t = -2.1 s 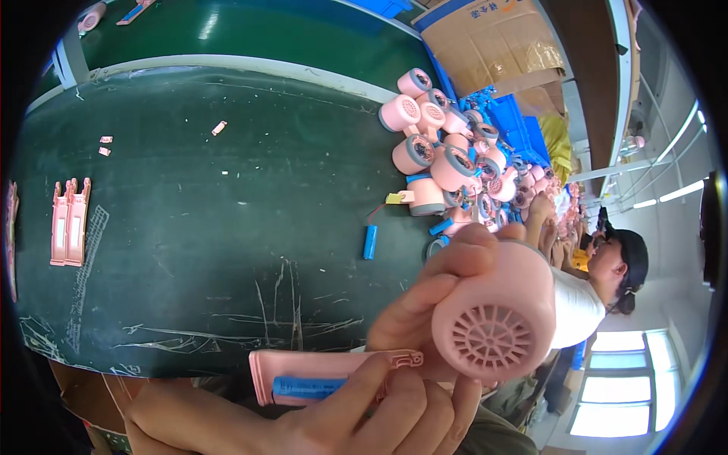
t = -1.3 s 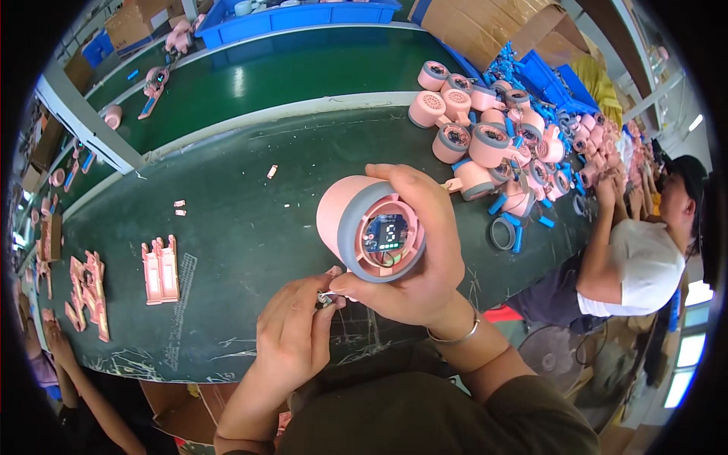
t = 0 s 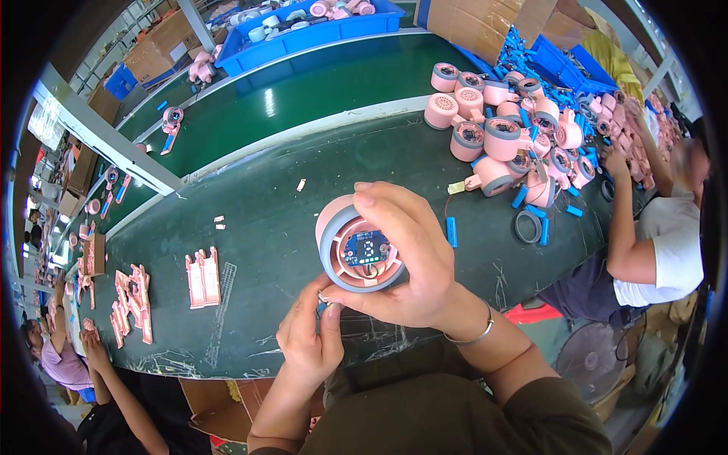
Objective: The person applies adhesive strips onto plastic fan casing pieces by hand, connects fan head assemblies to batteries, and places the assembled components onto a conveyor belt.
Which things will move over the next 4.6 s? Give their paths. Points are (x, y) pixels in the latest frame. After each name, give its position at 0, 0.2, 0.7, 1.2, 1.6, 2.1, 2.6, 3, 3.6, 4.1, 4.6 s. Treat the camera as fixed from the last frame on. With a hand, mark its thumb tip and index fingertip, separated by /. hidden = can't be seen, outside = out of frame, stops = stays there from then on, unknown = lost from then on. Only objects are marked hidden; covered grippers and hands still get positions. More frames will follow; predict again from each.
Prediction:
pink fan head with grey rim and wired battery: (362, 242) (362, 243) (361, 245) (360, 245) (359, 244) (280, 224) hidden hidden hidden hidden hidden
pink fan head with grey rim and wired battery: (494, 175) (494, 175) (494, 175) (494, 175) (494, 175) (494, 175) (494, 175) (494, 175) (494, 175) (491, 178) (487, 217)
flat pink handle casing piece: (210, 279) (210, 279) (210, 279) (210, 279) (210, 279) (210, 279) (210, 279) (223, 269) (242, 256) (344, 270) (348, 264)
flat pink handle casing piece: (196, 281) (196, 281) (196, 281) (196, 281) (196, 281) (196, 281) hidden hidden hidden (321, 257) (320, 269)
left hand: (333, 302)/(322, 278) (335, 303)/(321, 277) (335, 302)/(324, 279) (335, 305)/(325, 283) (343, 310)/(335, 286) (277, 259)/(296, 256) (205, 91)/(194, 92) (225, 248)/(220, 233) (254, 274)/(228, 245) (353, 295)/(328, 256) (440, 231)/(440, 202)

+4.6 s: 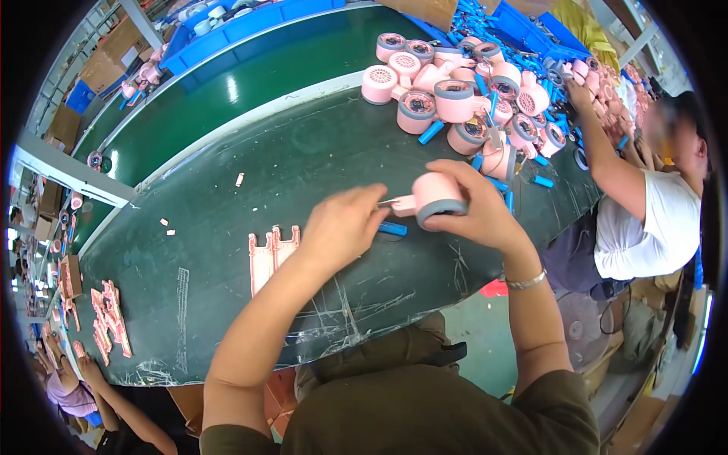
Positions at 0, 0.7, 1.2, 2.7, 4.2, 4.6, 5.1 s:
pink fan head with grey rim and wired battery: (439, 198) (429, 287) outside (359, 156) (217, 74) stops
pink fan head with grey rim and wired battery: hidden hidden hidden hidden (404, 270) (405, 330) (436, 343)
flat pink handle casing piece: (287, 250) (287, 250) (287, 250) (278, 225) (181, 123) stops
left hand: (386, 218)/(383, 185) (346, 323)/(318, 305) (330, 391)/(305, 365) (269, 242)/(262, 236) (353, 310)/(355, 290) (352, 355)/(347, 333) (365, 369)/(360, 347)
right hand: (433, 218)/(437, 172) (444, 265)/(425, 225) (410, 432)/(398, 419) (331, 200)/(329, 122) (403, 320)/(386, 210) (424, 380)/(398, 285) (447, 385)/(441, 315)

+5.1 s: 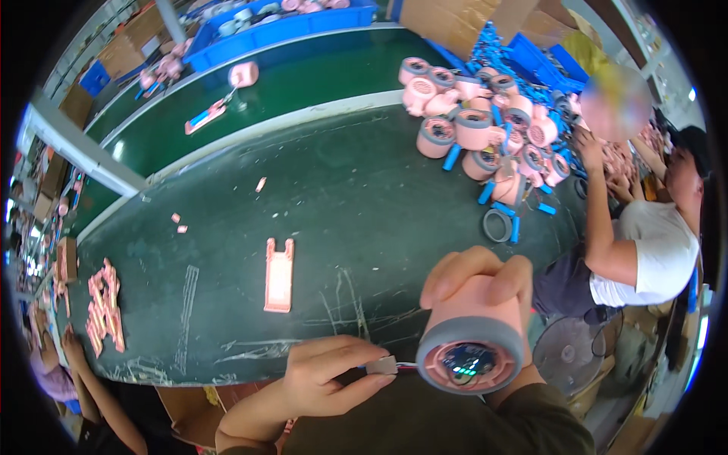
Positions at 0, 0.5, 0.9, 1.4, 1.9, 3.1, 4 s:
pink fan head with grey rim and wired battery: (472, 339) (457, 301) (421, 270) (411, 250) (334, 209) (314, 63) (314, 63)
flat pink handle casing piece: (279, 276) (279, 276) (279, 276) (279, 276) (287, 276) (270, 70) (270, 70)
left hand: (386, 374)/(385, 352) (371, 356)/(367, 339) (363, 359)/(365, 334) (326, 343)/(328, 330) (281, 269)/(278, 263) (183, 313)/(164, 290) (297, 361)/(298, 363)
right hand: (478, 379)/(481, 312) (435, 335)/(445, 244) (412, 324)/(408, 222) (401, 306)/(403, 199) (338, 254)/(329, 171) (327, 87)/(328, 72) (340, 339)/(321, 319)

